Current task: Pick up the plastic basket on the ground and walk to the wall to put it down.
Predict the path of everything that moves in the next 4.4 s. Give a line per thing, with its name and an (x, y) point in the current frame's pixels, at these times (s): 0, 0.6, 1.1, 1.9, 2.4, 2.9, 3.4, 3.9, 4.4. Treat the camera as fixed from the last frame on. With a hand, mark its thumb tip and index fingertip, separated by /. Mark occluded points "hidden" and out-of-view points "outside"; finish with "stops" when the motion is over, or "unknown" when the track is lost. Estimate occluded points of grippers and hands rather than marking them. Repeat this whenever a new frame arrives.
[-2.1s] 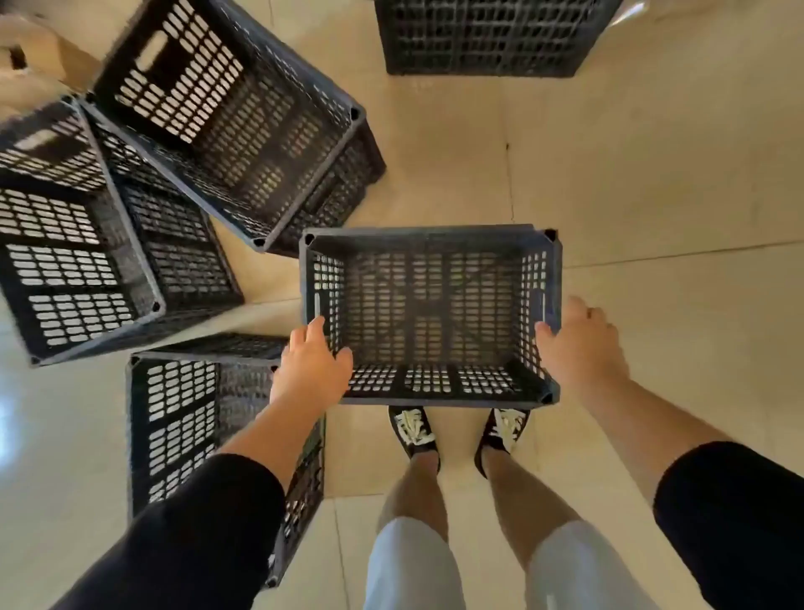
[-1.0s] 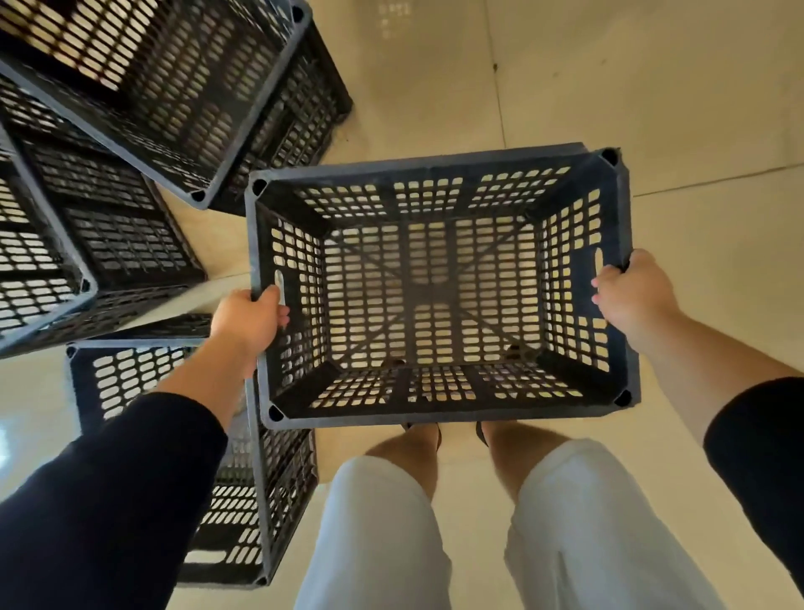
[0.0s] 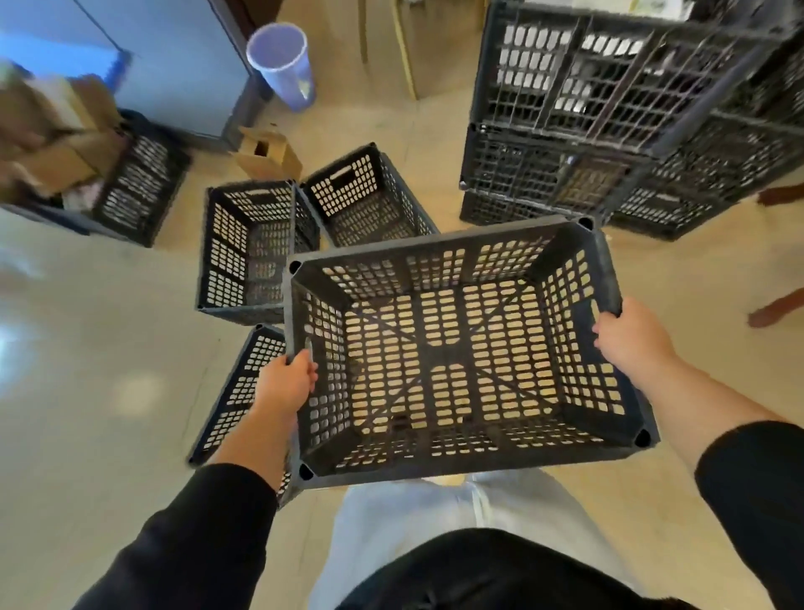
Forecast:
black plastic basket: (452, 352) (392, 463) outside outside outside outside outside outside outside
left hand: (305, 351)/(312, 362) outside outside outside outside outside unknown
right hand: (599, 307)/(600, 317) (455, 304)/(455, 296) (342, 552)/(342, 544) outside outside outside unknown

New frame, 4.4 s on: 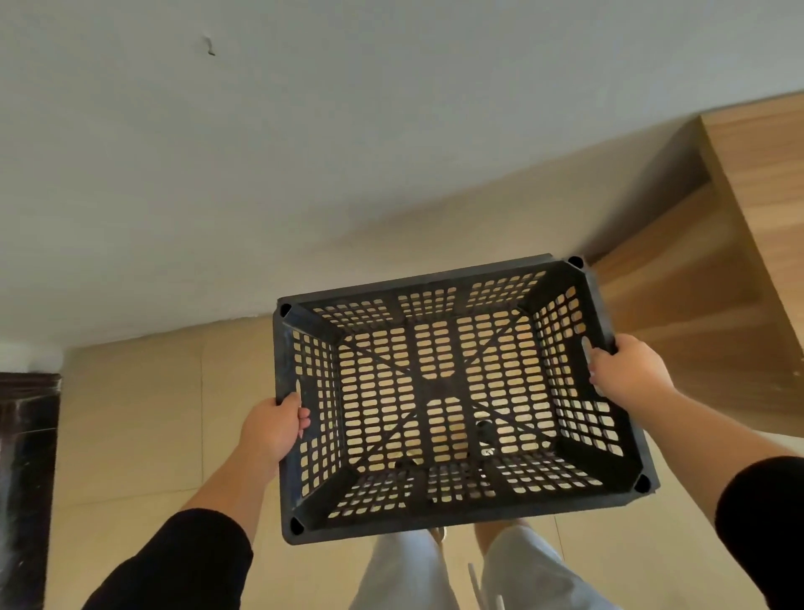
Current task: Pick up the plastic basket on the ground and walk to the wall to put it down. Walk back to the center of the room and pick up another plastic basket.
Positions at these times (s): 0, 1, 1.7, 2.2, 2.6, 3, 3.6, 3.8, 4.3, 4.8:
black plastic basket: (450, 395) (434, 337) (435, 331) (433, 331) (433, 331) (433, 331) (433, 331) hidden hidden hidden
left hand: (293, 394)/(303, 408) (350, 341)/(353, 346) (373, 346)/(365, 336) (413, 358)/(407, 335) (436, 412)/(443, 364) outside/(683, 572) outside unknown
right hand: (592, 349)/(594, 353) (514, 316)/(517, 317) (502, 327)/(513, 314) (512, 357)/(525, 331) (513, 477)/(545, 436) outside unknown

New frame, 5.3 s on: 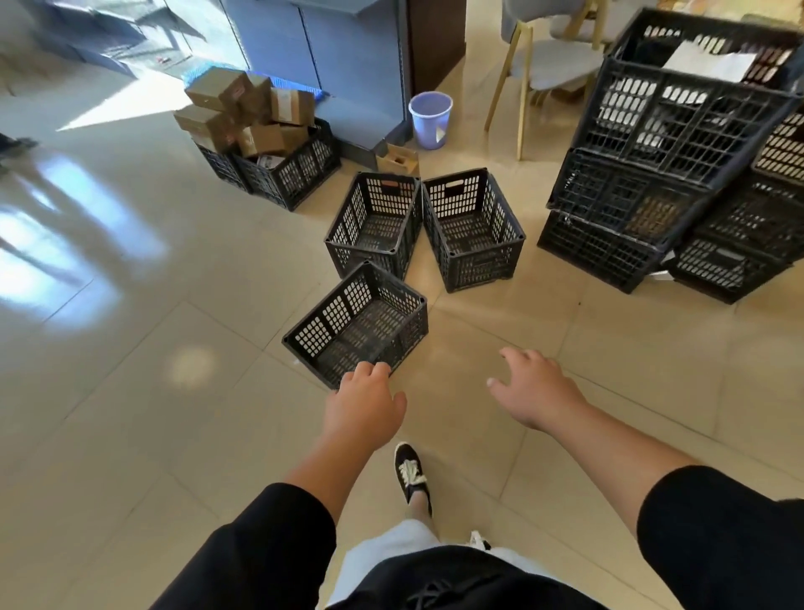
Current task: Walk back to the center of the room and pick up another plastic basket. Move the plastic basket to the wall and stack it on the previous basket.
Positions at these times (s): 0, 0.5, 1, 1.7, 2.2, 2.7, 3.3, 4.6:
black plastic basket: (358, 327) (358, 327) (358, 327) (358, 327) (358, 327) (364, 337) (361, 322) (336, 325)
left hand: (402, 388)/(387, 368) (383, 270)/(371, 263) (359, 248)/(345, 252) (297, 314)/(290, 325) (312, 352)/(305, 362) (309, 363)/(310, 368) (287, 346)/(294, 351) (321, 410)/(337, 406)
right hand: (490, 374)/(503, 347) (450, 254)/(464, 241) (409, 217)/(414, 211) (362, 249)/(371, 246) (384, 273)/(392, 268) (390, 279)/(393, 282) (391, 253)/(394, 257) (301, 214)/(309, 221)

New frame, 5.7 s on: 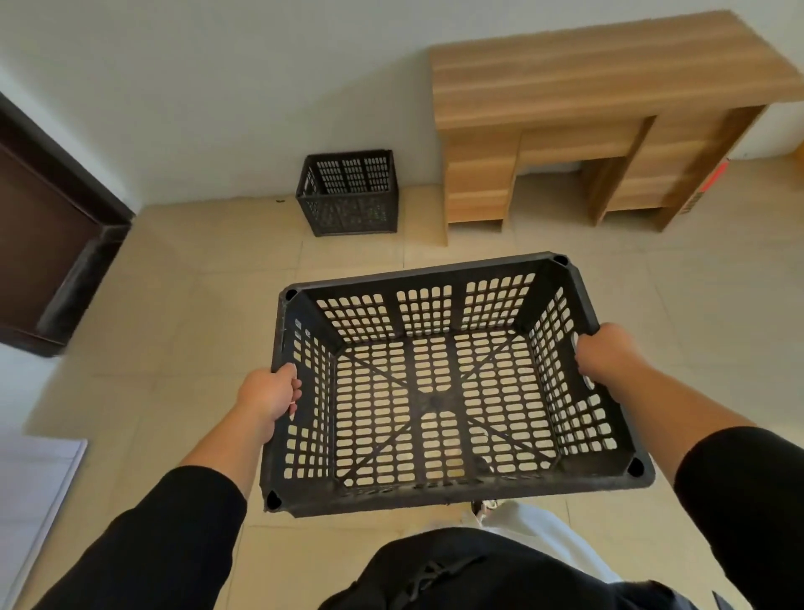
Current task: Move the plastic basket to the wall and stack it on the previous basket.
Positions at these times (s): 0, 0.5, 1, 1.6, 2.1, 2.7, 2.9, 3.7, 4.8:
black plastic basket: (443, 392) (368, 294) (301, 225) (303, 147) (297, 110) (313, 91) (317, 97) (334, 125) (333, 128)
left hand: (290, 371)/(296, 385) (233, 301)/(244, 315) (188, 219)/(197, 233) (211, 141)/(218, 154) (222, 104)/(227, 117) (249, 81)/(252, 91) (257, 89)/(260, 99) (282, 118)/(283, 126) (283, 125)/(285, 132)
right hand: (579, 337)/(587, 346) (467, 224)/(477, 232) (389, 179)/(400, 186) (378, 109)/(385, 118) (363, 80)/(370, 88) (371, 72)/(378, 81) (373, 80)/(380, 89) (384, 113)/(387, 120) (381, 114)/(387, 117)

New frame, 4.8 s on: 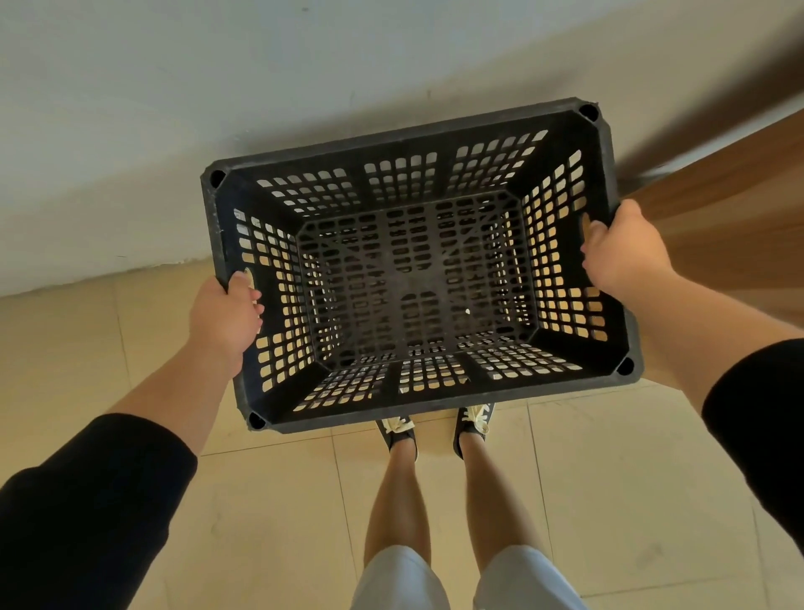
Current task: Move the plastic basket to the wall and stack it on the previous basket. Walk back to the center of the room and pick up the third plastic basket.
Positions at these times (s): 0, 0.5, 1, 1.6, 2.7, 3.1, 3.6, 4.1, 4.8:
black plastic basket: (417, 274) (424, 269) (423, 277) (427, 277) (458, 300) (458, 300) (458, 300) hidden hidden
left hand: (237, 274)/(246, 278) (244, 272)/(253, 279) (237, 270)/(247, 282) (238, 276)/(235, 290) outside/(593, 461) outside unknown
right hand: (597, 225)/(606, 225) (602, 215)/(606, 223) (599, 242)/(601, 248) (599, 242)/(607, 247) outside outside unknown

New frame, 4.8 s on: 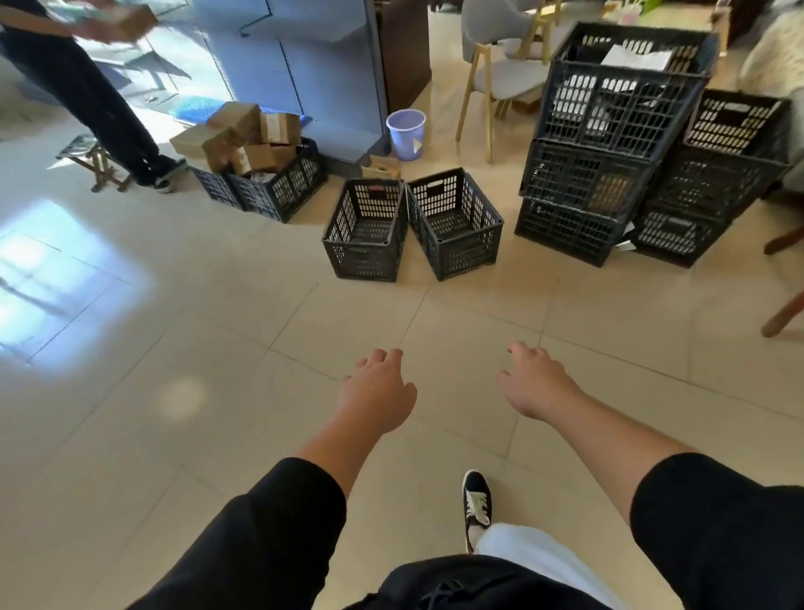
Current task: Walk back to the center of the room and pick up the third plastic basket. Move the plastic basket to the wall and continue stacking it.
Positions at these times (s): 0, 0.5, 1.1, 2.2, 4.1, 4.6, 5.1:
black plastic basket: (454, 223) (454, 223) (454, 223) (454, 223) (454, 224) (456, 203) (475, 171)
left hand: (409, 380)/(398, 347) (387, 250)/(379, 236) (386, 162)/(383, 158) (425, 110)/(426, 112) (435, 177)/(432, 181) (434, 155)/(431, 159) (453, 113)/(447, 118)
right hand: (503, 368)/(513, 346) (456, 234)/(465, 225) (440, 159)/(453, 158) (468, 128)/(477, 136) (480, 236)/(482, 244) (499, 212)/(496, 216) (519, 176)/(521, 184)

